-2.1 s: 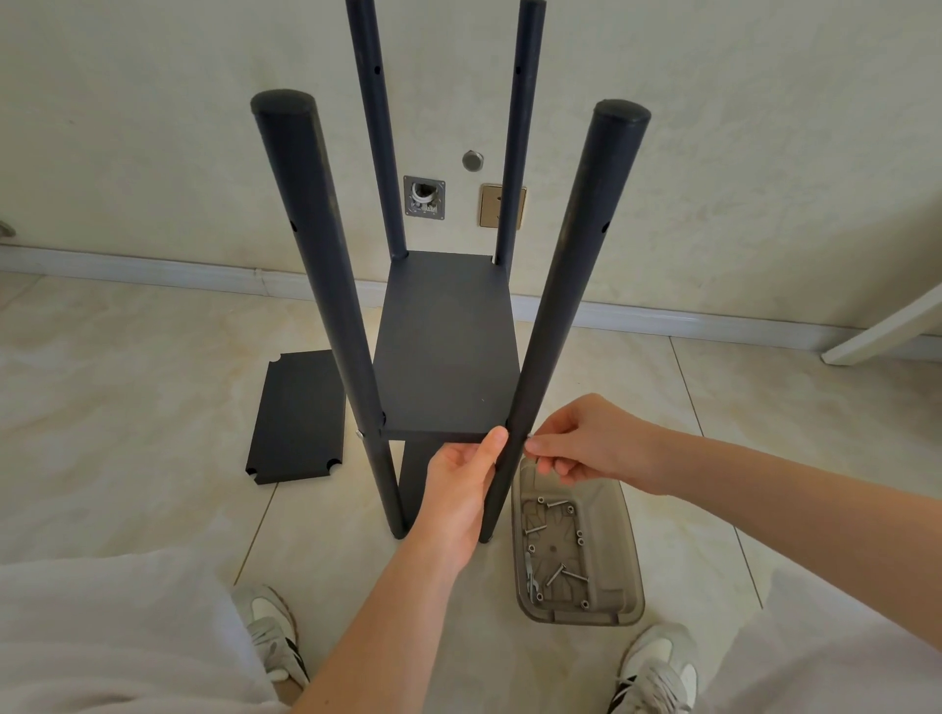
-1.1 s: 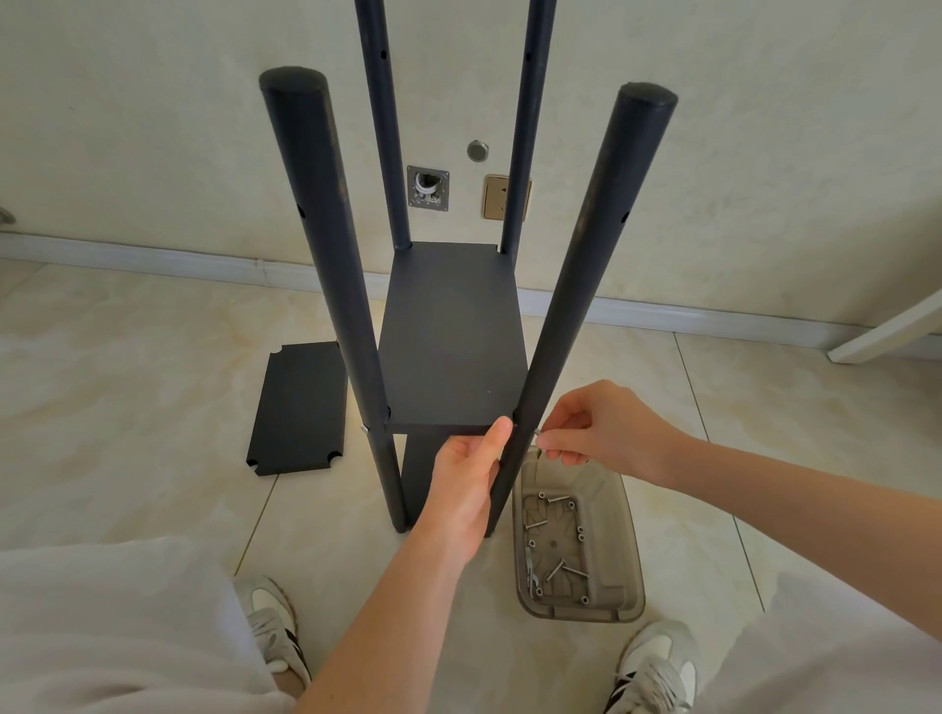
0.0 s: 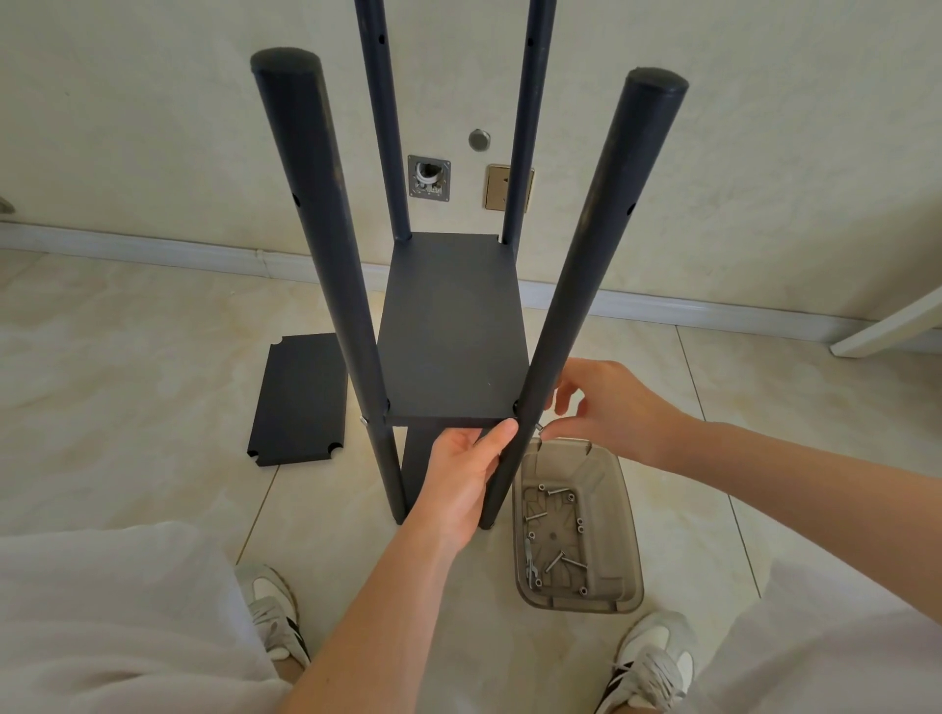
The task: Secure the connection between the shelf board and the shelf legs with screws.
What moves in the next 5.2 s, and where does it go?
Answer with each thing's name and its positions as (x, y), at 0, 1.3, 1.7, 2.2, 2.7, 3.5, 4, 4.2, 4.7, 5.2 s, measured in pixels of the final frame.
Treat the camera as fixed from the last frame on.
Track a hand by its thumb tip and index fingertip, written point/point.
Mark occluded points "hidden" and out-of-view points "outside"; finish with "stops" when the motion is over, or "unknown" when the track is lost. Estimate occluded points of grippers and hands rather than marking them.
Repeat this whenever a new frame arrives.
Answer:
silver screw: (539, 430) (538, 431) (537, 432) (528, 434) (521, 439) (516, 434) (511, 438) (511, 438) stops
left hand: (516, 427)/(520, 430) (512, 421)/(515, 414) (513, 424)/(514, 417) (507, 428)/(511, 423) (503, 437)/(502, 426) (520, 438)/(500, 406) (513, 437)/(490, 385) (513, 435)/(486, 391) (505, 434)/(481, 398) (503, 436)/(479, 404)
right hand: (533, 426)/(530, 392) (534, 426)/(528, 397) (532, 429)/(525, 403) (524, 428)/(516, 402) (521, 433)/(498, 369) (524, 416)/(516, 362) (508, 395)/(499, 401) (531, 421)/(524, 429) (551, 533)/(551, 538) (540, 539)/(527, 516)

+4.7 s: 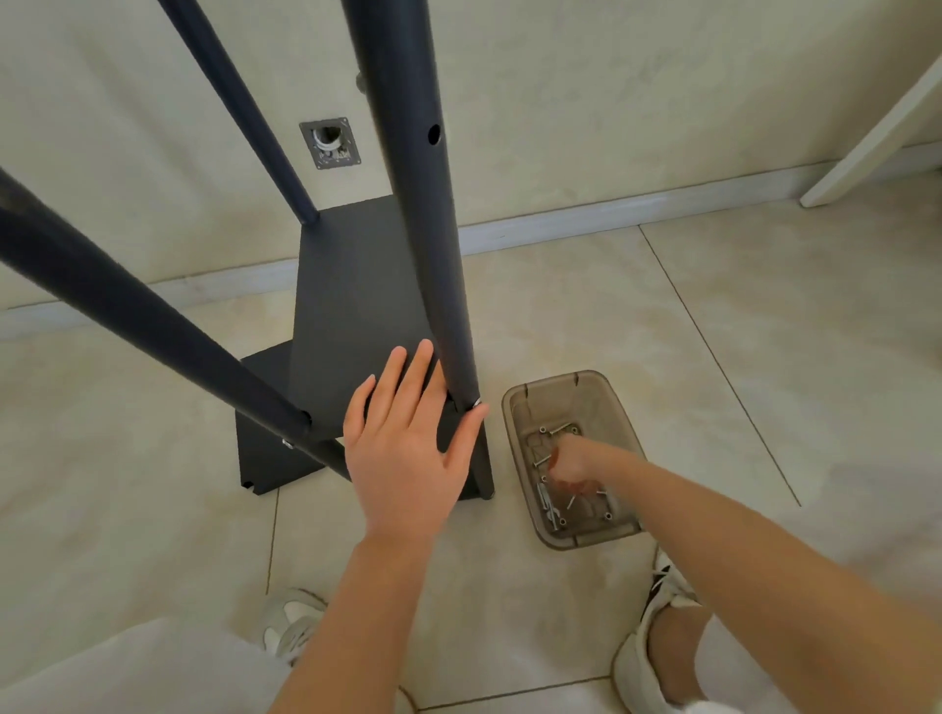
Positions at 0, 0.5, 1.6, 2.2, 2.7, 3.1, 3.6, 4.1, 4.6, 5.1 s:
black four-legged shelf frame: (368, 306) (382, 303) (373, 307) (298, 316) (212, 372) (233, 409) (298, 435) (325, 469) (335, 462) (342, 453)
silver screw: (477, 402) (473, 407) (476, 401) (407, 407) (274, 458) (258, 504) (315, 531) (345, 555) (347, 550) hidden
left hand: (470, 399)/(437, 368) (469, 402)/(437, 376) (473, 398)/(435, 364) (406, 402)/(382, 364) (269, 464)/(248, 412) (262, 507)/(245, 478) (318, 532)/(320, 522) (348, 556)/(354, 551) (346, 550)/(352, 566) (357, 551)/(323, 466)
right hand: (560, 474)/(561, 478) (553, 481)/(535, 461) (523, 392)/(512, 396) (436, 391)/(432, 404) (332, 424)/(337, 430) (338, 450)/(341, 459) (388, 458)/(393, 469) (403, 474)/(406, 487) (409, 469)/(415, 481) (415, 477)/(425, 499)

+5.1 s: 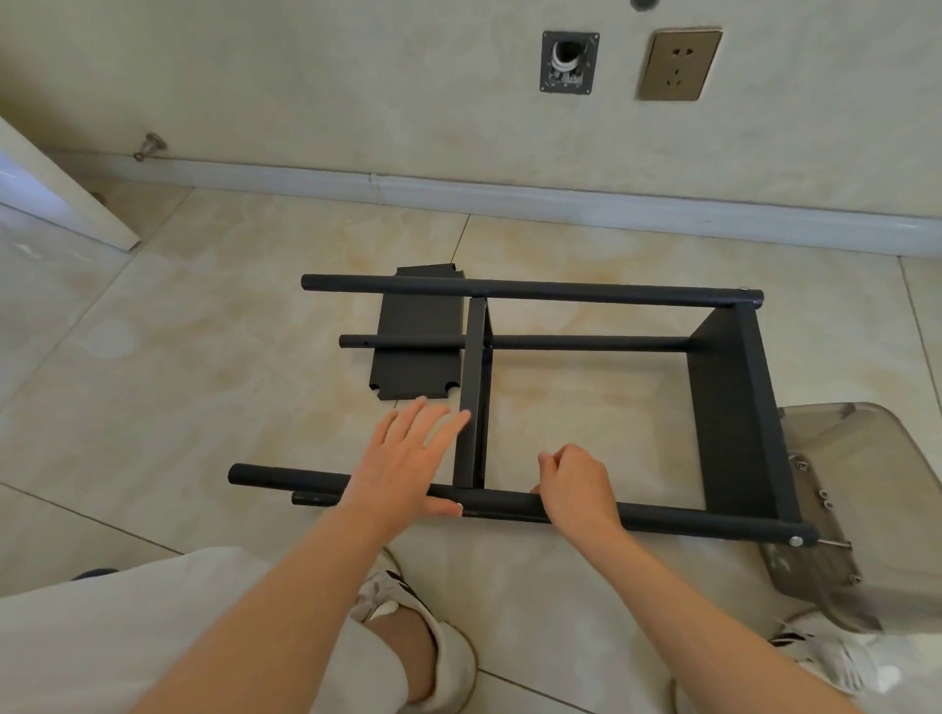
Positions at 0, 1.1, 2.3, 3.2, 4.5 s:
left hand: (470, 500)/(463, 403) (466, 515)/(479, 428) stops
right hand: (545, 450)/(548, 477) (471, 479)/(470, 480) (467, 491)/(459, 492) stops

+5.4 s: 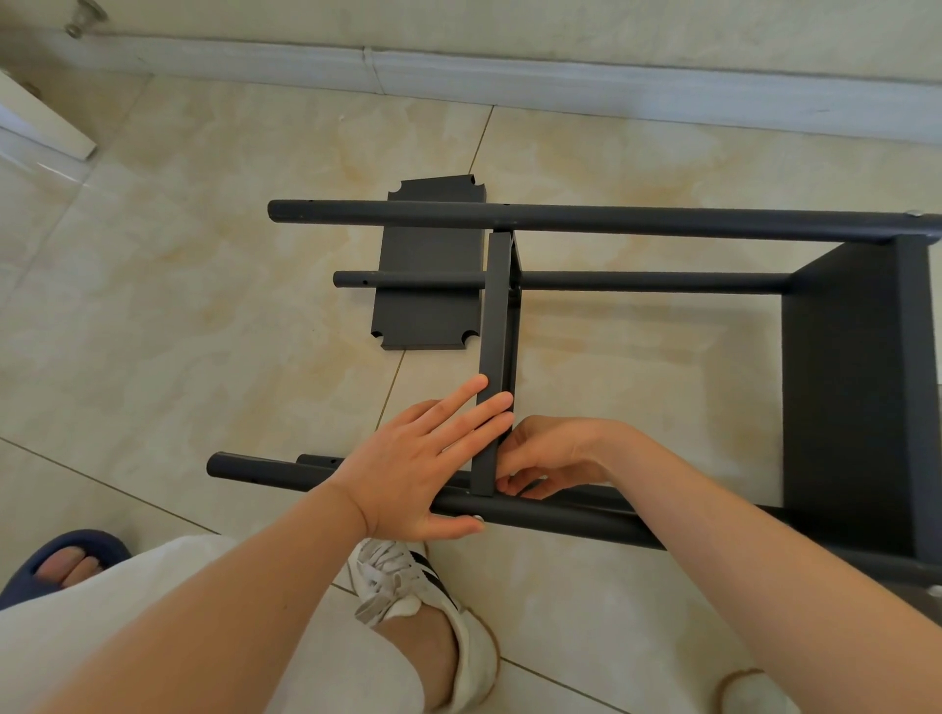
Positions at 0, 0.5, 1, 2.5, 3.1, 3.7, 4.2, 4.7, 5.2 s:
left hand: (488, 516)/(507, 406) (488, 517)/(507, 407) (489, 517)/(506, 407) (490, 510)/(507, 402) (491, 510)/(508, 401) (491, 508)/(508, 403) (495, 507)/(509, 404) (480, 499)/(474, 444) (424, 476)/(416, 464)
right hand: (488, 483)/(479, 490) (489, 482)/(485, 487) (492, 481)/(488, 487) (489, 470)/(492, 484) (492, 476)/(492, 484) (492, 476)/(483, 480) (491, 466)/(490, 477) (514, 498)/(500, 491) (541, 499)/(512, 495)

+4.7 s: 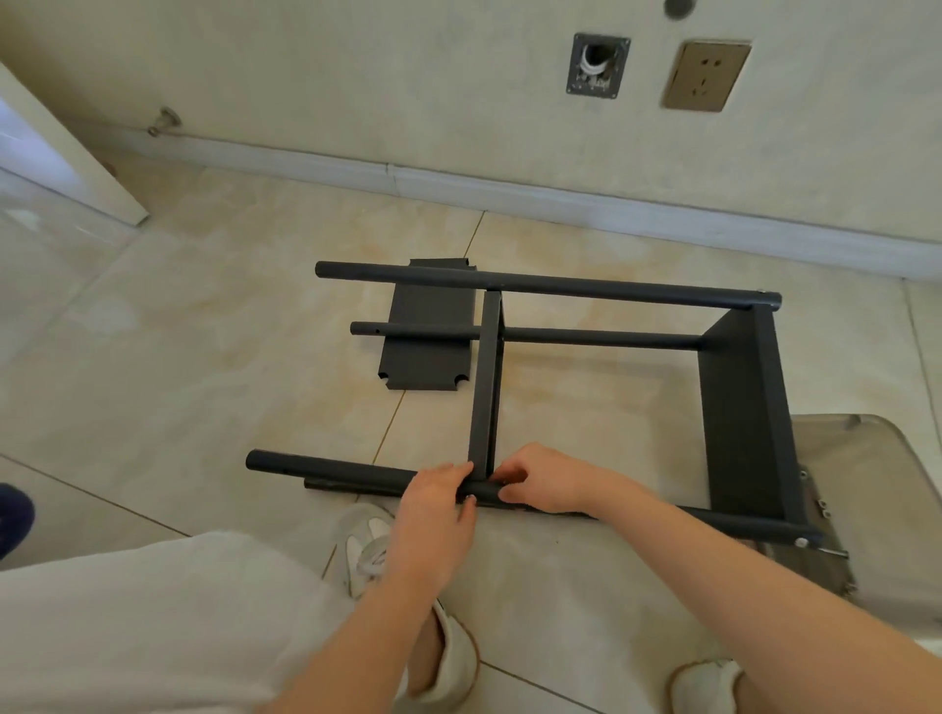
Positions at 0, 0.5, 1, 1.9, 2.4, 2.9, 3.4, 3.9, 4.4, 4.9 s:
black four-legged shelf frame: (493, 390) (493, 383) (497, 381) (468, 324) (552, 226) (624, 214) (645, 223) (738, 217) (699, 225) (672, 244)
left hand: (473, 487)/(469, 446) (430, 469)/(420, 467) (424, 445)/(415, 439) (375, 300)/(358, 282) (495, 156)/(484, 135) (505, 149)/(478, 131) (491, 128)/(477, 94) (565, 144)/(525, 95) (500, 122)/(461, 102) (591, 273)/(565, 288)
right hand: (499, 489)/(487, 489) (520, 489)/(497, 489) (520, 475)/(497, 471) (506, 405)/(488, 376) (638, 314)/(619, 309) (847, 138)/(874, 115) (907, 149)/(926, 120) outside outside/(907, 265) (885, 308)/(846, 311)

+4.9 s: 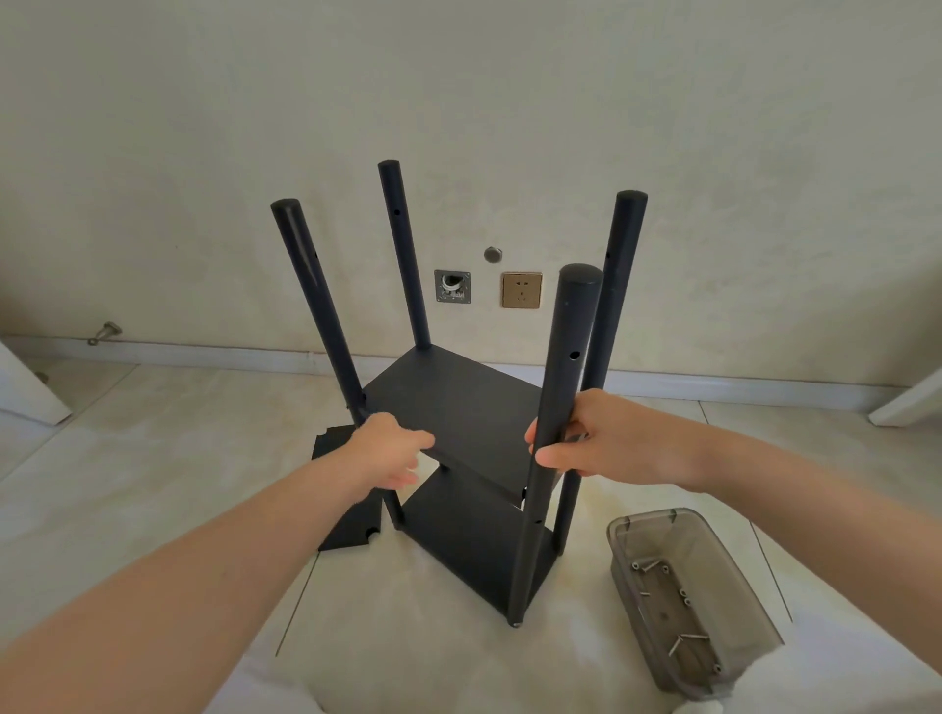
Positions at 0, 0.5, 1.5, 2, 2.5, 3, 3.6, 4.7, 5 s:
translucent plastic hardware box: (689, 601) (689, 601) (689, 601) (689, 601) (689, 601) (673, 598) (603, 636) (601, 650) (601, 650)
left hand: (426, 437)/(413, 449) (518, 479)/(512, 471) (537, 540)/(519, 498) (533, 536)/(514, 494) (529, 540)/(513, 497) (530, 538)/(517, 496) stops
right hand: (534, 449)/(531, 451) (525, 458)/(522, 452) (523, 449)/(520, 444) (549, 486)/(552, 473) (634, 599)/(655, 578) (617, 609)/(623, 606) (536, 646)/(546, 640) (564, 660)/(556, 630) (572, 661)/(562, 654)

